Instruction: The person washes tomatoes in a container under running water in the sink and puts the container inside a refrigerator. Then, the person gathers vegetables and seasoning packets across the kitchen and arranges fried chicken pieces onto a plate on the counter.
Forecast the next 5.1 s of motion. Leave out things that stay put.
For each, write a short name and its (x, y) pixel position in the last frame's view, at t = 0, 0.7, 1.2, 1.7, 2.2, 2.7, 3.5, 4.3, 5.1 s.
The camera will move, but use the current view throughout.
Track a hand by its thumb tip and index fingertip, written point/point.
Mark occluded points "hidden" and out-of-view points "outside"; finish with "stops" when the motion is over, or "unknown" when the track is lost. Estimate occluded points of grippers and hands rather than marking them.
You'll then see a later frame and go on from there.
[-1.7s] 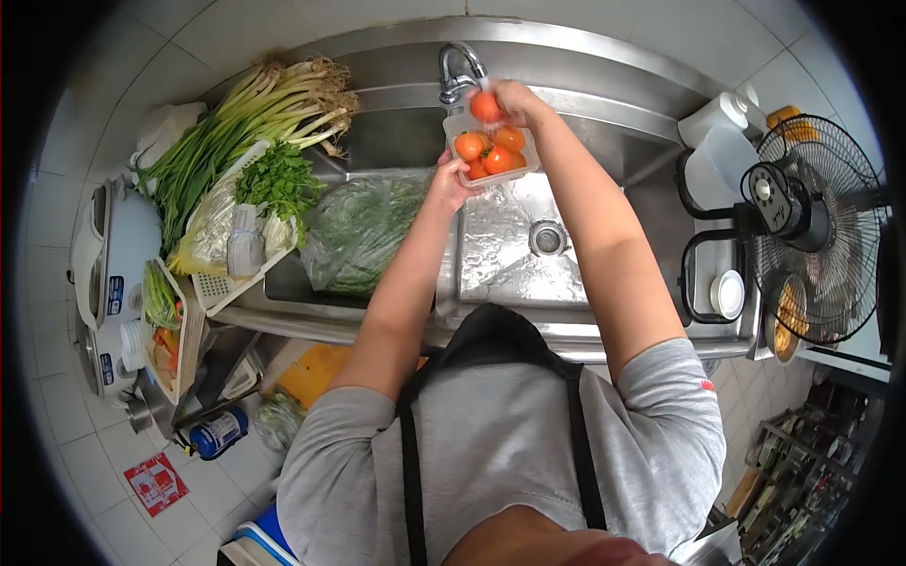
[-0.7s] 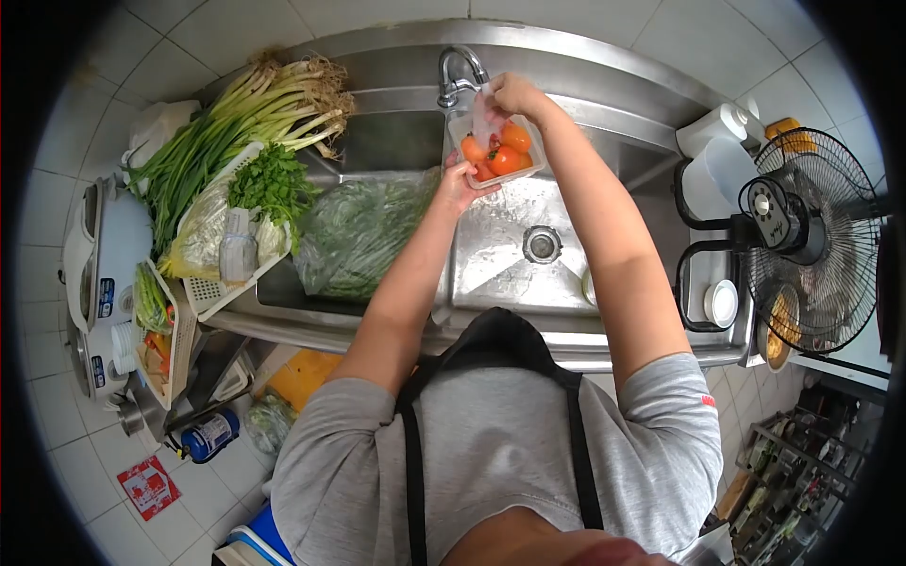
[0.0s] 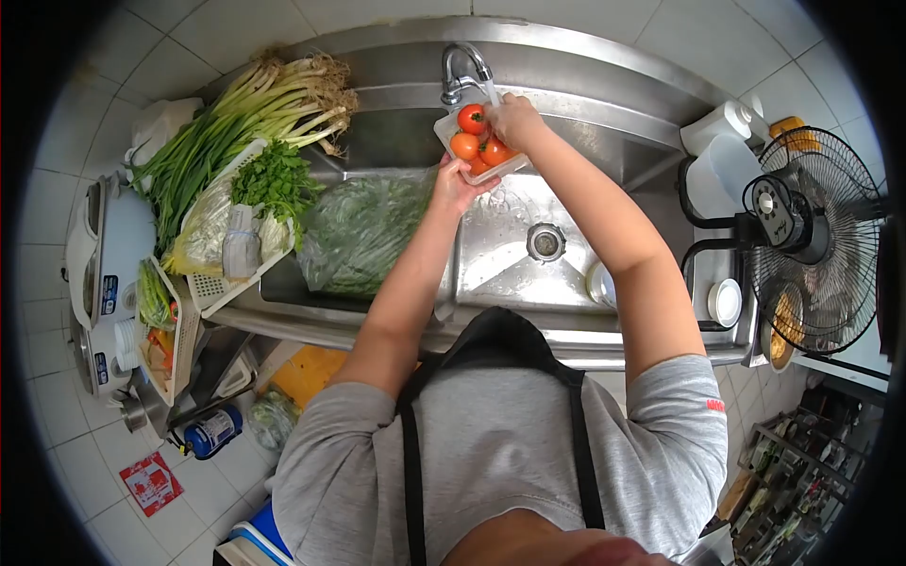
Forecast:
clear plastic container of tomatoes: (481, 141) (490, 145) (487, 145) (496, 146) (499, 149) (547, 161) (507, 184) (463, 178) (437, 181)
red tomato: (473, 119) (487, 126) (481, 131) (493, 131) hidden hidden hidden (460, 157) (431, 158)
orange tomato: (516, 125) (511, 115) (496, 120) (523, 139) hidden hidden hidden (487, 176) (460, 174)
left hand: (469, 165)/(466, 139) (470, 166)/(462, 143) (470, 164)/(466, 142) (477, 168)/(474, 144) (499, 160)/(469, 130) (569, 200)/(574, 153) (487, 202)/(473, 172) (432, 203)/(442, 178) (408, 210)/(410, 184)
right hand: (504, 130)/(494, 115) (492, 116)/(504, 105) (478, 90)/(494, 112) (506, 120)/(505, 111) (512, 130)/(514, 123) (562, 167)/(556, 156) (507, 146)/(512, 145) (534, 92)/(534, 93) (491, 87)/(485, 83)

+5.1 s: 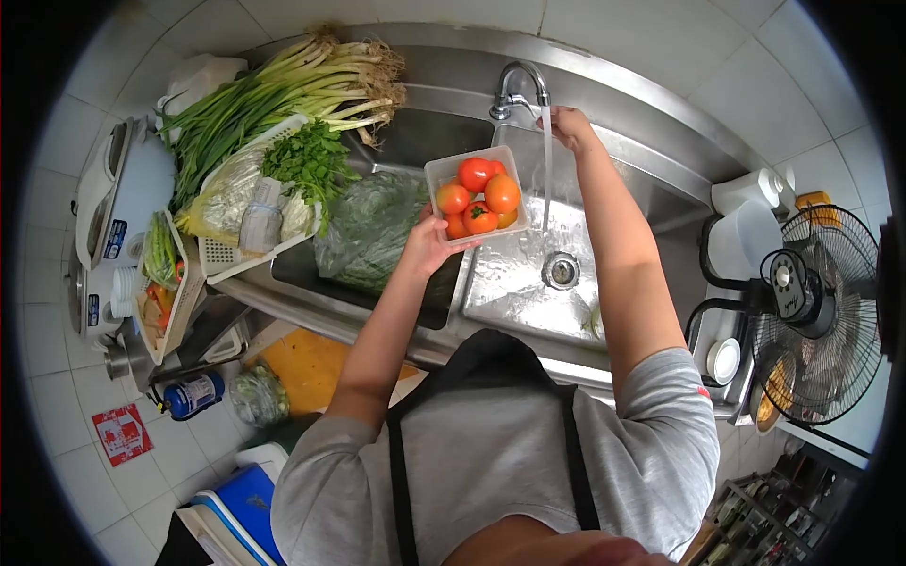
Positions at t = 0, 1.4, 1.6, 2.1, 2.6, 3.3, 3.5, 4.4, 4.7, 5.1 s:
clear plastic container of tomatoes: (477, 197) (629, 277) (629, 276) (589, 250) (642, 324) (712, 526) (716, 538) (748, 545) (759, 533) (768, 517)
red tomato: (476, 173) hidden hidden (611, 224) (659, 285) (728, 520) (728, 537) (754, 549) (766, 536) (773, 519)
orange tomato: (501, 194) hidden hidden hidden (664, 318) (719, 531) (718, 545) (746, 555) (758, 542) (766, 526)
left hand: (444, 221)/(449, 194) (616, 323)/(629, 274) (626, 325)/(645, 290) (566, 248)/(565, 218) (600, 311)/(615, 289) (709, 520)/(713, 508) (718, 533)/(718, 525) (755, 542)/(751, 541) (771, 519)/(769, 508) (836, 472)/(838, 466)
right hand: (543, 112)/(538, 106) (643, 286)/(649, 264) (641, 290)/(648, 269) (602, 245)/(634, 227) (655, 360)/(663, 354) (671, 552)/(674, 551) outside (738, 563)/(736, 554) (751, 548)/(749, 543) (761, 532)/(761, 527)

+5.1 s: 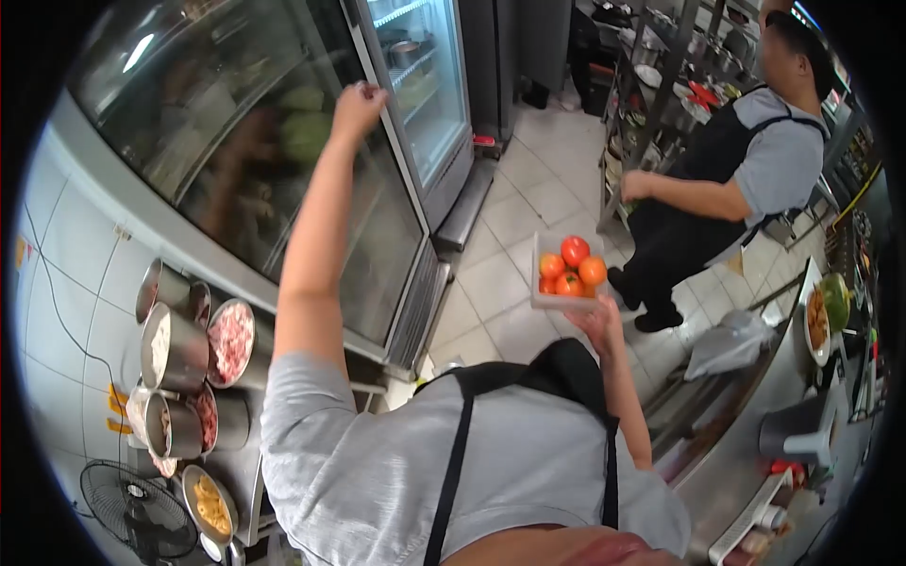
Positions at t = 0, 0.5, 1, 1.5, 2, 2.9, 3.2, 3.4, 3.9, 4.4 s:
clear plastic container of tomatoes: (569, 270) (636, 264) (670, 238) (640, 183) (546, 108) (181, 85) (147, 124) (141, 138) (190, 105) hidden
red tomato: (575, 250) (642, 246) (675, 219) (641, 167) (539, 94) hidden hidden hidden hidden hidden
orange tomato: (593, 270) (655, 265) (687, 235) (655, 178) (557, 99) hidden hidden hidden hidden hidden
glass refrigerator door: (255, 163) (235, 124) (239, 128) (250, 184) (444, 154) (311, 532) (311, 528) (312, 530) (395, 450) (444, 285)
left hand: (384, 92)/(376, 91) (354, 5)/(348, 8) (359, 3)/(343, 3) (352, 12)/(337, 10) (528, 36)/(511, 37) (543, 442)/(533, 443) (535, 454)/(520, 463) (535, 446)/(523, 457) (558, 412)/(540, 428) (610, 335)/(595, 365)
right hand: (601, 296)/(593, 288) (667, 282)/(660, 274) (698, 247)/(687, 241) (665, 189)/(654, 187) (573, 105)/(557, 109) (182, 60)/(175, 93) (141, 93)/(140, 119) (134, 104)/(134, 129) (290, 224)/(282, 233) (501, 262)/(499, 262)

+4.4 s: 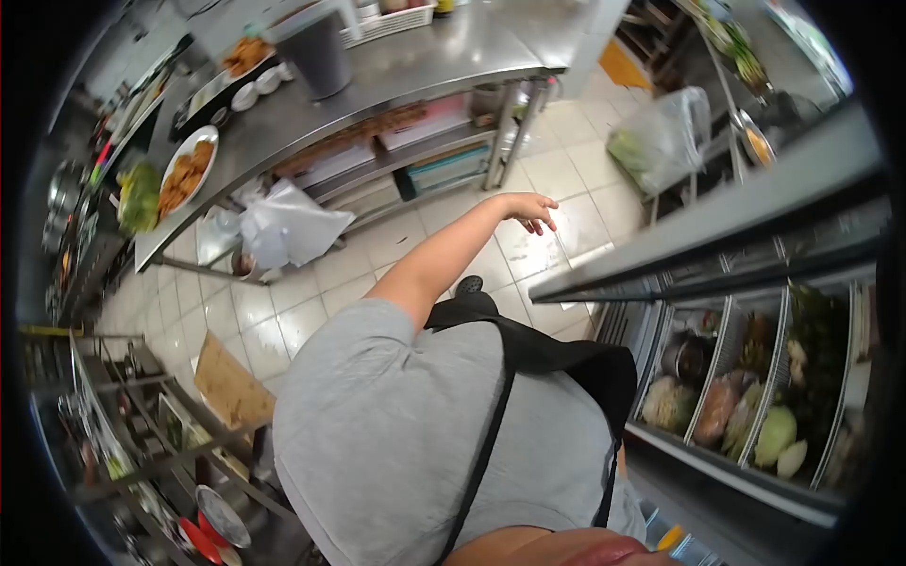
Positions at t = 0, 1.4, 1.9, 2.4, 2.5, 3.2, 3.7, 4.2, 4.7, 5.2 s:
white basket of peppers: hidden hidden hidden hidden hidden (693, 3) (693, 3) (690, 2) outside outside
left hand: (547, 217)/(554, 201) (632, 73)/(633, 73) (619, 15)/(618, 15) (667, 35)/(665, 32) (669, 30)/(664, 27) (653, 23)/(647, 23) (667, 8)/(664, 10) outside outside outside
right hand: (589, 354)/(587, 358) (639, 200)/(639, 213) (653, 137)/(655, 143) (686, 77)/(684, 80) (697, 49)/(696, 51) (693, 32)/(695, 34) (718, 29)/(717, 30) (709, 19)/(710, 22) (695, 3)/(696, 5) outside

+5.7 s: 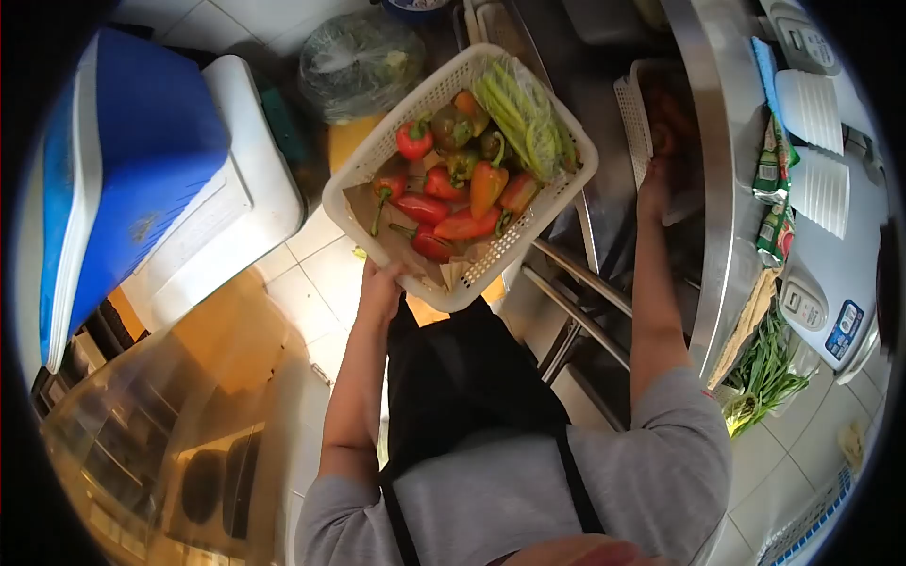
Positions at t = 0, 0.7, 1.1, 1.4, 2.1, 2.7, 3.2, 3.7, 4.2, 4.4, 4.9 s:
white basket of peppers: (460, 175) (480, 163) (577, 152) (622, 140) hidden hidden hidden hidden hidden hidden hidden
small white basket of carrots: (662, 134) (651, 220) (666, 233) (667, 242) hidden hidden hidden hidden hidden hidden hidden
green and red seasoning packet: (772, 158) (772, 158) (772, 158) (772, 158) (772, 158) (773, 164) (817, 294) (797, 348) (713, 483) (650, 542) outside
green and red seasoning packet: (776, 231) (776, 231) (776, 231) (776, 231) (776, 231) (773, 251) (774, 310) (769, 362) (684, 488) (627, 540) outside
celery bunch wrapped in newspaper: (667, 478) (667, 478) (667, 478) (667, 478) (667, 478) (667, 478) (667, 478) (670, 481) (638, 552) outside outside
left hand: (401, 266)/(397, 239) (434, 238)/(428, 217) (540, 195)/(530, 175) (591, 169)/(569, 133) (574, 203)/(558, 171) (792, 206)/(775, 181) (820, 345)/(803, 328) (799, 383)/(788, 378) (709, 510)/(692, 505) (654, 559)/(637, 557) outside
right hand: (648, 162)/(655, 162) (618, 198)/(632, 190) (637, 222)/(646, 203) (631, 254)/(636, 240) (628, 243)/(644, 230) (785, 297)/(791, 282) (796, 387)/(820, 365) (685, 477)/(676, 498) outside outside outside

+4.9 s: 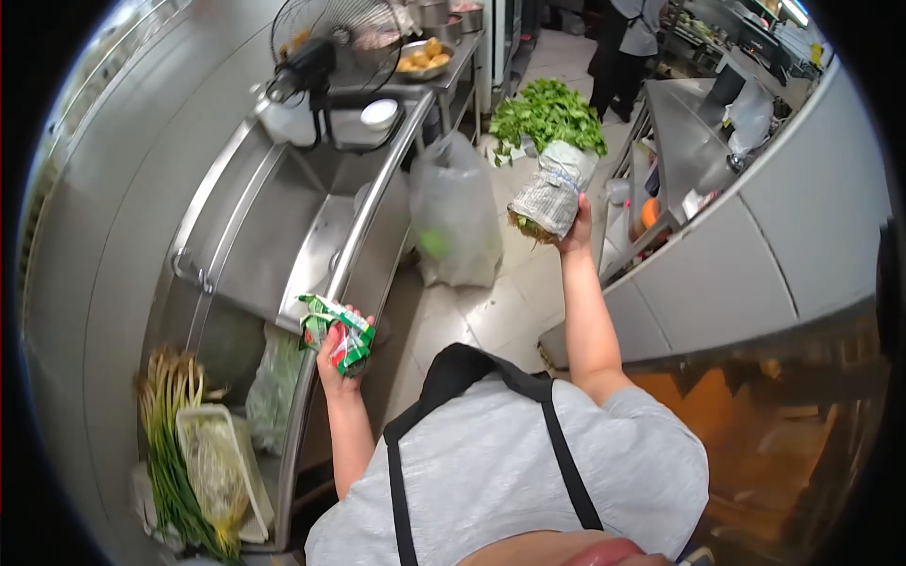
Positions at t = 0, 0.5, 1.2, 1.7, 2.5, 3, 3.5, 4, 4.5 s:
green and red seasoning packet: (317, 321) (406, 127) (522, 53) (529, 26) (595, 17) (635, 18) (682, 35) (696, 37) (726, 61)
green and red seasoning packet: (348, 340) (417, 159) (527, 71) (531, 39) (596, 25) (634, 24) (678, 38) (694, 40) (722, 62)
celery bunch wrapped in newspaper: (552, 158) (620, 86) (655, 57) (640, 34) (679, 32) (700, 36) (729, 45) (747, 61) (772, 94)
left hand: (329, 327)/(336, 304) (428, 134)/(430, 131) (536, 54)/(535, 56) (539, 28)/(539, 30) (603, 19)/(602, 21) (639, 21)/(639, 22) (683, 36)/(684, 37) (698, 38)/(699, 39) (726, 62)/(727, 63)
right hand: (583, 193)/(551, 173) (633, 108)/(618, 92) (660, 65)/(649, 53) (642, 39)/(634, 31) (678, 32)/(675, 28) (695, 34)/(697, 33) (725, 44)/(727, 43) (744, 62)/(746, 63) (770, 92)/(772, 96)

